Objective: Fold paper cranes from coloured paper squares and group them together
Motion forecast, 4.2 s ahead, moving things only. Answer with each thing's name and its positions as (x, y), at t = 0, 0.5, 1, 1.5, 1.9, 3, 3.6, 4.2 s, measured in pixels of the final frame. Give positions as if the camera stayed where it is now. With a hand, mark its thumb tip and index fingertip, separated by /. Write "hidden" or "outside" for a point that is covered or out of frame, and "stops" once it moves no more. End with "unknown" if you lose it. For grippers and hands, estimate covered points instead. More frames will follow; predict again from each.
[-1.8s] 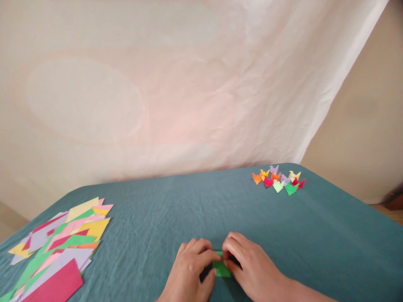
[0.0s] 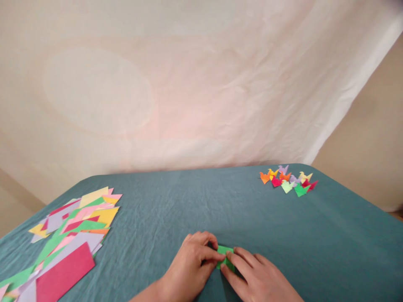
left hand: (218, 260)/(227, 272) (215, 261)/(229, 269) (220, 265)/(230, 263) (215, 262)/(226, 259) (213, 264)/(226, 259) (219, 260)/(223, 243) (216, 253)/(219, 259) (216, 264)/(214, 269)
right hand: (233, 271)/(224, 266) (229, 269)/(222, 263) (227, 268)/(227, 263) (230, 266)/(227, 262) (236, 263)/(231, 260) (236, 265)/(228, 248) (234, 251)/(232, 259) (231, 260)/(236, 270)

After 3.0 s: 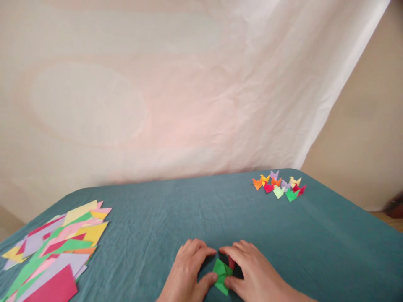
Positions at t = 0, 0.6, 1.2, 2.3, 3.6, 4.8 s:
green folded origami paper: (221, 275) (220, 268) (216, 268) (216, 267) (217, 266) (220, 265)
left hand: (214, 276)/(217, 256) (210, 268)/(213, 275) (210, 280)/(209, 286) (210, 277)/(212, 279) (211, 269)/(209, 278) (211, 270)/(209, 276)
right hand: (232, 280)/(223, 261) (228, 265)/(227, 274) (226, 275)/(231, 286) (228, 270)/(228, 280) (229, 267)/(229, 275) (230, 280)/(225, 285)

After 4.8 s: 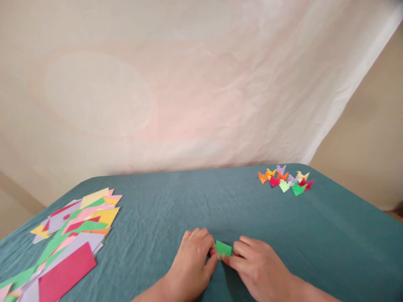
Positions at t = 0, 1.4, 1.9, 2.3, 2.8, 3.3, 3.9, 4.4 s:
right hand: (233, 263)/(227, 267) (242, 236)/(230, 227) (219, 255)/(228, 249) (227, 248)/(230, 254) (230, 252)/(232, 259) (230, 251)/(233, 254) (228, 251)/(229, 258) (228, 246)/(229, 252)

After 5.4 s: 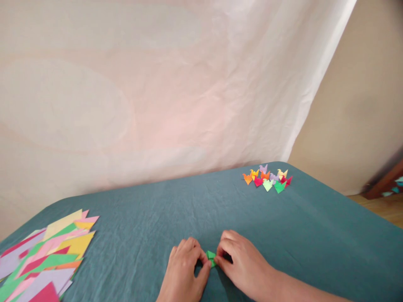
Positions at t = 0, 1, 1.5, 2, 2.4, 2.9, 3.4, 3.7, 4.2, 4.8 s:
left hand: (207, 261)/(207, 268) (202, 280)/(216, 264) (204, 283)/(216, 270) (202, 279)/(213, 266) (204, 274)/(213, 265) (204, 280)/(217, 266) (204, 286)/(220, 267) (207, 279)/(217, 266) (206, 278)/(215, 270) (210, 262)/(212, 259)
right hand: (220, 258)/(221, 262) (220, 256)/(221, 260) (223, 277)/(215, 274) (227, 272)/(218, 267) (222, 258)/(223, 262) (220, 256)/(222, 262) (222, 255)/(223, 262) (224, 254)/(222, 260) (226, 269)/(222, 273) (222, 260)/(223, 261)

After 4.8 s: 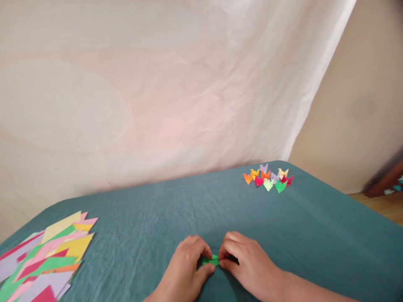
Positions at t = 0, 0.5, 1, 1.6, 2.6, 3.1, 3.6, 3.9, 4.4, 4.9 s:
left hand: (210, 265)/(212, 262) (213, 258)/(213, 268) (211, 259)/(213, 268) (210, 260)/(210, 272) (210, 265)/(214, 272) (211, 268)/(211, 266) (208, 271)/(211, 265) (209, 282)/(212, 268) (202, 268)/(202, 273) (203, 257)/(202, 256)
right hand: (223, 263)/(223, 264) (222, 258)/(225, 261) (222, 258)/(225, 263) (225, 261)/(224, 260) (221, 262)/(221, 260) (222, 264)/(221, 260) (229, 255)/(225, 259) (224, 272)/(213, 266) (236, 259)/(233, 269) (240, 241)/(231, 253)

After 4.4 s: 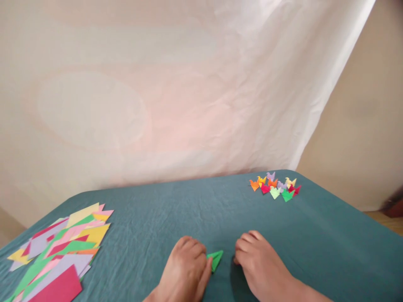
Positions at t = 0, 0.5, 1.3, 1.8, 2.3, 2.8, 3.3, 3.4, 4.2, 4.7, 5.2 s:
green folded origami paper: (214, 260) (212, 257) (200, 226) (207, 223) (205, 222) (212, 216) (206, 212) (205, 210) (210, 212) (207, 219) (207, 215)
left hand: (209, 261)/(208, 267) (209, 250)/(209, 250) (197, 221)/(199, 231) (206, 217)/(208, 218) (206, 215)/(206, 216) (207, 220)/(206, 221) (207, 218)/(204, 223) (207, 218)/(205, 223) (209, 217)/(208, 221) (208, 218)/(206, 219) (203, 218)/(201, 210)
right hand: (240, 258)/(236, 267) (244, 241)/(235, 252) (225, 237)/(221, 230) (209, 219)/(213, 228) (207, 219)/(212, 228) (208, 221)/(209, 222) (208, 219)/(209, 223) (209, 216)/(209, 220) (210, 216)/(212, 218) (206, 224)/(212, 229) (210, 218)/(217, 225)

